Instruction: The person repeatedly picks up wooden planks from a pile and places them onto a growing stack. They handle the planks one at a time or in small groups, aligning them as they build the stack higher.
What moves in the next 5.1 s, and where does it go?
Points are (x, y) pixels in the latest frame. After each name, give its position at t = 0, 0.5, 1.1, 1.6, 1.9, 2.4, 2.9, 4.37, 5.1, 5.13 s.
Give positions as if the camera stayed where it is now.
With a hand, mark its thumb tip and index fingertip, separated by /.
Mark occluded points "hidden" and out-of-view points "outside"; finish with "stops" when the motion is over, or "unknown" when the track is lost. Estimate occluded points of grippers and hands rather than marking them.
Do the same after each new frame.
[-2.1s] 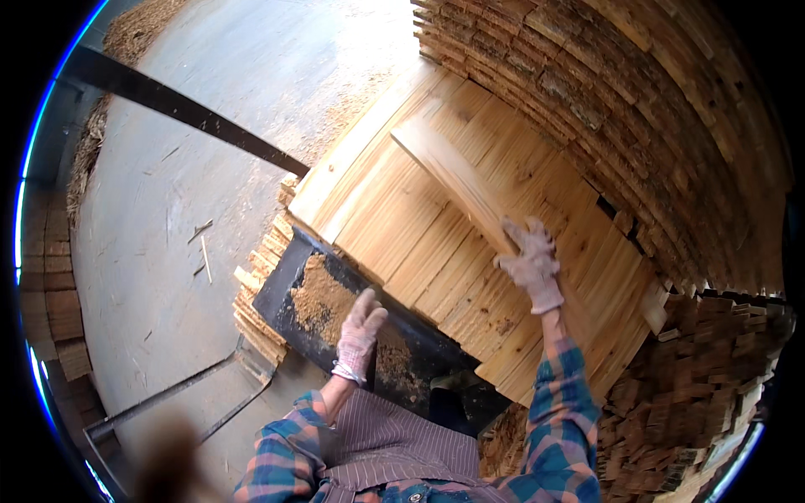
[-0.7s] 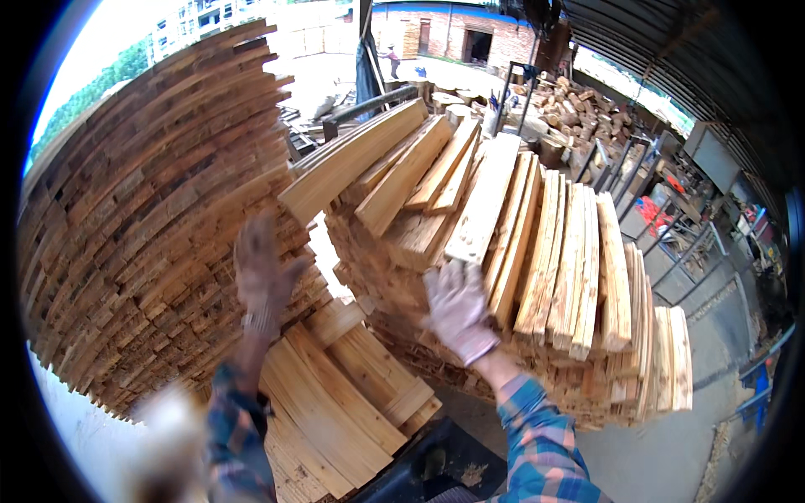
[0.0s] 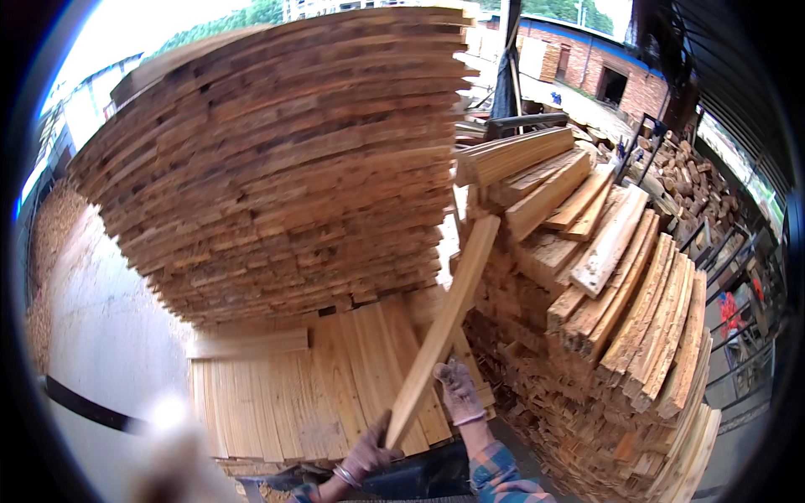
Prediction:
pale wooden plank: (443, 329) (243, 437) (271, 442) (289, 436) (302, 431) stops
bundle of wooden planks: (657, 317) (657, 317) (657, 317) (657, 317) (657, 317) (664, 329) (628, 388) (271, 396) (244, 402) (244, 402)
left hand: (402, 454)/(383, 413) (264, 468)/(259, 457) (249, 458)/(235, 426) (383, 444)/(376, 410) (618, 386)/(604, 340) (634, 352)/(610, 320) (586, 410)/(564, 379) (272, 405)/(236, 381) (317, 414)/(295, 395) (329, 412)/(307, 393)
right hand: (430, 370)/(440, 354) (279, 457)/(262, 434) (258, 441)/(255, 433) (469, 473)/(490, 453) (638, 415)/(616, 403) (644, 382)/(628, 369) (592, 464)/(589, 442) (324, 399)/(316, 394) (387, 398)/(387, 393) (408, 394)/(406, 386)

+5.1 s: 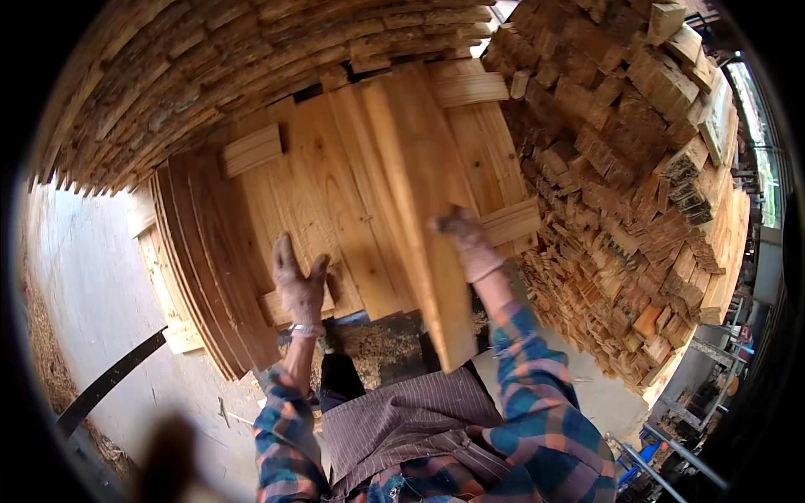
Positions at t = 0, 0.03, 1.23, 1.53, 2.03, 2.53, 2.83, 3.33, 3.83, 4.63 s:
bundle of wooden planks: (208, 270) (208, 270) (208, 270) (208, 270) (208, 270) (208, 270) (208, 270) (210, 247) (199, 257) (223, 239)
grained wooden plank: hidden hidden (510, 156) (529, 258) (459, 304) (439, 256) (419, 266) (440, 264) stops
grained wooden plank: hidden hidden hidden hidden hidden hidden hidden (250, 244) (405, 135) (430, 97)
left hand: (313, 255)/(277, 234) (329, 247)/(294, 225) (367, 216)/(333, 200) (371, 211)/(335, 194) (292, 267)/(276, 253) (307, 263)/(291, 251) (307, 266)/(290, 254) (221, 264)/(179, 268) (204, 280)/(170, 283) (223, 258)/(186, 261)
right hand: (424, 222)/(417, 210) (456, 214)/(445, 200) (506, 174)/(526, 137) (513, 291)/(528, 261) (473, 298)/(472, 291) (469, 262)/(432, 240) (440, 270)/(418, 243) (226, 259)/(254, 206) (416, 136)/(377, 120) (246, 252)/(248, 245)

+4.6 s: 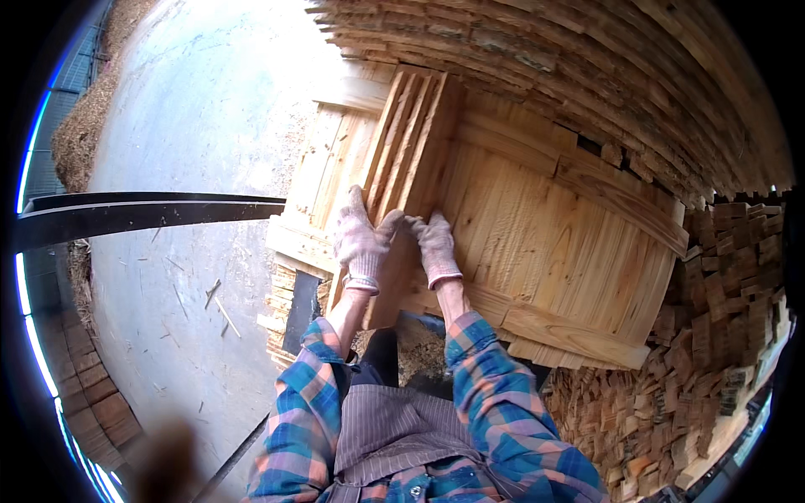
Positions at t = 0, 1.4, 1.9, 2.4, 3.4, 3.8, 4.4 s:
bundle of wooden planks: (396, 189) (354, 177) (350, 179) (338, 175) (339, 181) stops
left hand: (402, 214)/(349, 185) (284, 162)/(283, 156) (282, 166)/(284, 163) (274, 164)/(280, 167) (376, 165)/(377, 143) (691, 446)/(702, 414) (693, 455)/(710, 427)
right hand: (418, 219)/(418, 213) (402, 204)/(399, 195) (406, 216)/(406, 211) (372, 242)/(406, 229) (517, 317)/(542, 298) (670, 468)/(675, 472) (673, 469)/(677, 459)

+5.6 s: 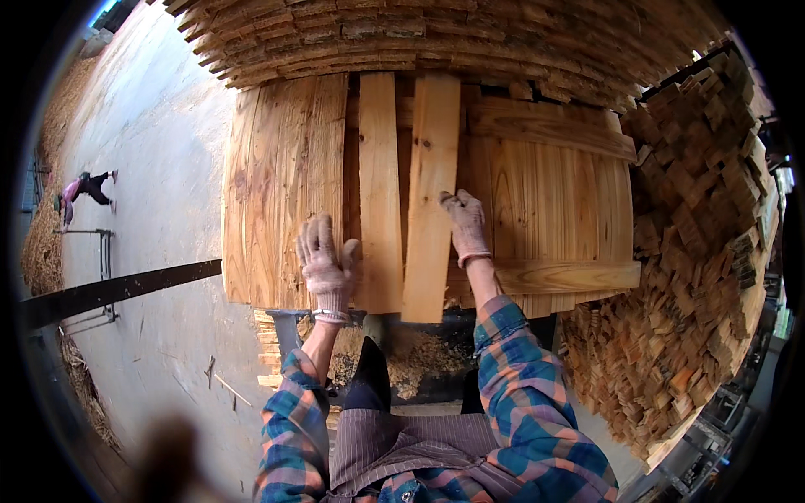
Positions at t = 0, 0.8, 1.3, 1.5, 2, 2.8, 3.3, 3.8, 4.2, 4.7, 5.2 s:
pair of wooden planks: (406, 195) (424, 179) (529, 216) stops
bundle of knotty wooden planks: (766, 245) (766, 245) (766, 245) (766, 245) (768, 246) (761, 235) (765, 246) (770, 270) (764, 265) (726, 302) (680, 323)
left hand: (353, 240)/(325, 213) (365, 243)/(342, 211) (520, 221)/(513, 168) (724, 246)/(728, 189) (775, 243)/(766, 215) (745, 227)/(736, 196) (747, 234)/(739, 204) (762, 281)/(762, 251) (751, 264)/(742, 257) (702, 361)/(690, 324) (683, 365)/(667, 334)
right hand: (449, 200)/(449, 204) (438, 197)/(439, 178) (624, 298)/(643, 280) (697, 320)/(707, 306) (714, 343)/(719, 327) (758, 261)/(749, 264) (758, 264)/(757, 269) (769, 316)/(759, 293) (763, 282)/(762, 282) (735, 353)/(718, 330) (677, 387)/(669, 361)

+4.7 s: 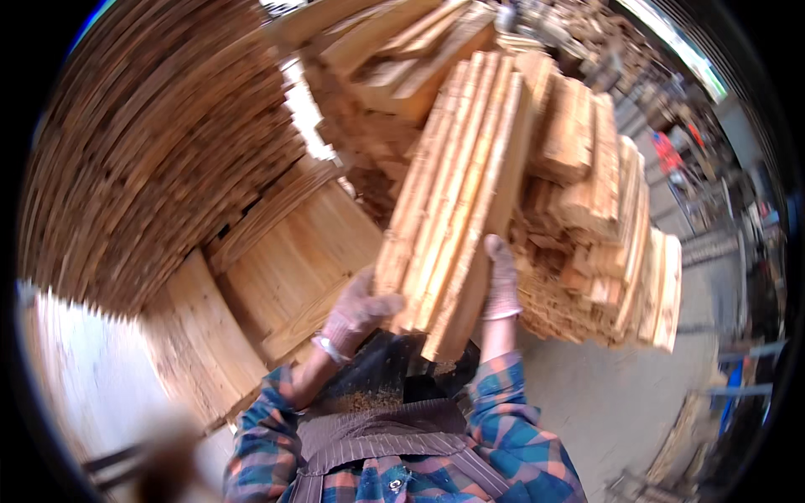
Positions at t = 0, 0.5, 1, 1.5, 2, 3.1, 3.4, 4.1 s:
bundle of knotty wooden planks: (453, 201) (422, 266) (216, 250) (167, 295) (192, 299) (296, 264) (307, 260) (257, 280)
left hand: (407, 299)/(399, 270) (416, 312)/(417, 287) (256, 344)/(242, 295) (197, 355)/(191, 342) (223, 350)/(218, 335) (272, 332)/(259, 325) (240, 332)/(220, 330) (250, 329)/(229, 327)
right hand: (497, 236)/(482, 229) (493, 317)/(490, 292) (353, 284)/(338, 275) (237, 321)/(233, 315) (255, 304)/(253, 298) (387, 207)/(387, 209) (408, 199)/(406, 196) (348, 247)/(348, 245)

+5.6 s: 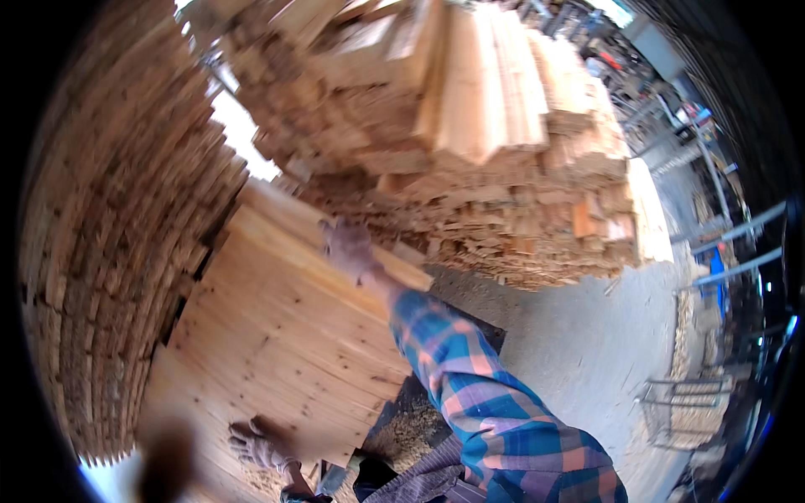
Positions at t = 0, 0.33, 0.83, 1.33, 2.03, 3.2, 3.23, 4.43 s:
bundle of knotty wooden planks: (302, 333) (279, 369) stops
small bundle of wooden planks: (478, 82) (478, 82) (464, 68) (420, 234) (270, 429) (402, 380) (407, 382) (328, 387)
thin pale wooden plank: hidden hidden hidden hidden hidden outside outside (358, 502)
left hand: (255, 421)/(232, 427) (298, 328)/(263, 312) (498, 141)/(463, 121) (437, 425)/(371, 391) (310, 475)/(288, 450) outside outside (359, 488)/(358, 481)
right hand: (338, 247)/(335, 224) (491, 236)/(494, 214) (507, 171)/(489, 165) (460, 303)/(423, 281) (271, 452)/(269, 411) (403, 384)/(404, 371) (410, 381)/(407, 370) (374, 410)/(318, 378)

